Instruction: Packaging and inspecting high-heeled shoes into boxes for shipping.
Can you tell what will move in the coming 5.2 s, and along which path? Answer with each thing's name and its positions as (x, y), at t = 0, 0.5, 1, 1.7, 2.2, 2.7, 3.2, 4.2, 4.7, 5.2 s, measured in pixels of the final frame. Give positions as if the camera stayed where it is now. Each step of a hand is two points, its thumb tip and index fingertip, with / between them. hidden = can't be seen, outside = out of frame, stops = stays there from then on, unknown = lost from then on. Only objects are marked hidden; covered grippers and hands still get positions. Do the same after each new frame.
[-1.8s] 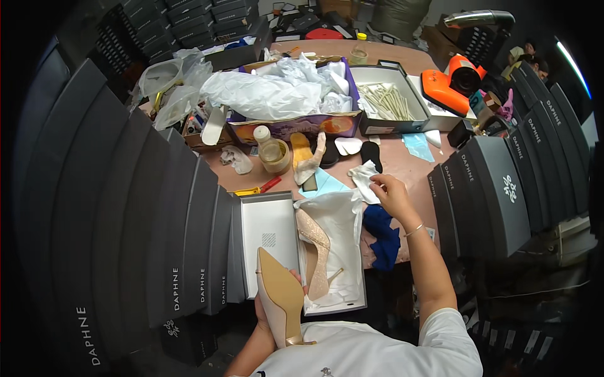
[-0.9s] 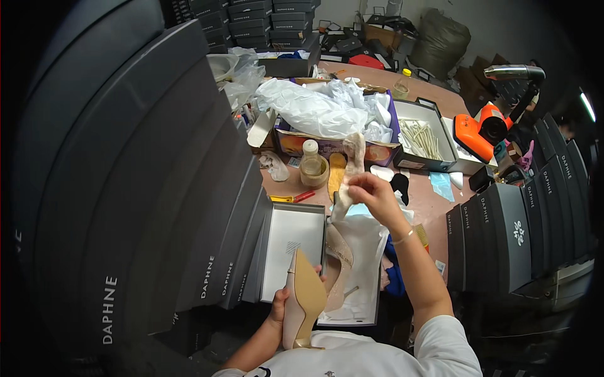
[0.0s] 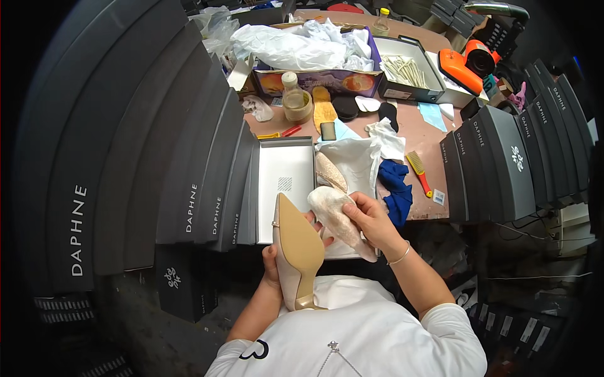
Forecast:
beige glitter high-heeled shoe: (298, 253) (310, 250) (311, 251) (303, 249) (300, 239) (299, 234) (303, 239) (309, 267) (308, 275) (307, 262)
stained beige wiping cloth: (338, 219) (338, 216) (344, 234) (346, 214) (330, 135) (292, 84) (371, 115) (323, 262) (314, 268) (294, 275)
clear plastic bottle with white cap: (293, 94) (293, 94) (293, 94) (293, 94) (293, 94) (293, 98) (342, 95) (295, 94) stops
left hand: (270, 242)/(304, 210) (292, 237)/(316, 221) (296, 239)/(327, 219) (281, 230)/(312, 216) (279, 219)/(309, 207) (278, 217)/(304, 208) (287, 210)/(310, 203) (305, 228)/(322, 221) (296, 238)/(322, 243) (288, 233)/(316, 233)
right hand: (344, 206)/(340, 206) (346, 228)/(337, 210) (341, 237)/(340, 226) (351, 221)/(340, 198) (339, 148)/(324, 123) (302, 96)/(288, 75) (375, 108)/(377, 107) (329, 268)/(327, 263) (321, 266)/(324, 261) (309, 272)/(310, 267)

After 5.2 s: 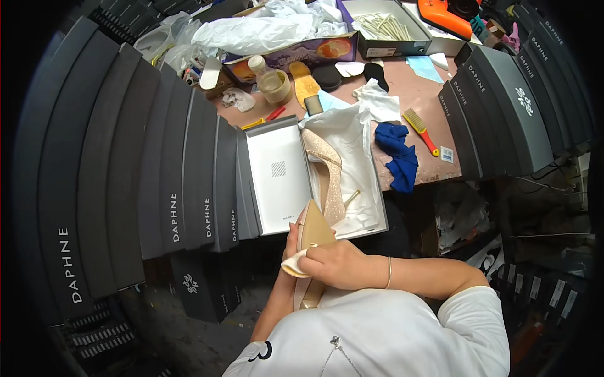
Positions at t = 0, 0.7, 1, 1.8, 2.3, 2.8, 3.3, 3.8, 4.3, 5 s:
beige glitter high-heeled shoe: (312, 247) (312, 258) (309, 255) (305, 243) (310, 248) (313, 253) (294, 233) (291, 231) (293, 229) (279, 170)
stained beige wiping cloth: (296, 265) (317, 256) (305, 260) (282, 262) (312, 266) (304, 250) (284, 199) (283, 170) (301, 180) (394, 122)
left hand: (287, 220)/(318, 214) (286, 225)/(315, 216) (282, 225)/(317, 223) (278, 221)/(309, 216) (283, 222)/(314, 214) (286, 219)/(323, 218) (268, 192)/(291, 177) (265, 191)/(292, 174) (265, 185)/(286, 167) (330, 194)/(325, 187)
right hand: (314, 258)/(314, 253) (328, 255)/(331, 253) (318, 262)/(321, 259) (296, 255)/(297, 247) (326, 270)/(330, 266) (320, 252)/(322, 248) (295, 205)/(302, 201) (294, 176)/(297, 169) (302, 191)/(308, 182) (395, 116)/(388, 117)

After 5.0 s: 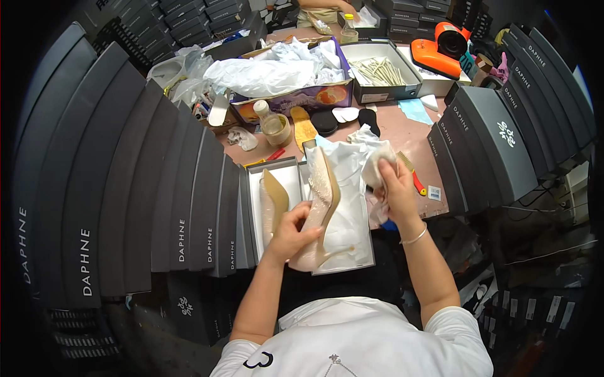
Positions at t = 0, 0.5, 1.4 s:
beige glitter high-heeled shoe: (319, 209) (327, 256) (299, 261)
stained beige wiping cloth: (378, 167) (320, 177) (286, 276)
left hand: (321, 231)/(317, 225) (328, 267)/(322, 225) (282, 230)/(311, 232)
right hand: (379, 161)/(374, 162) (312, 181)/(318, 182) (299, 271)/(303, 270)

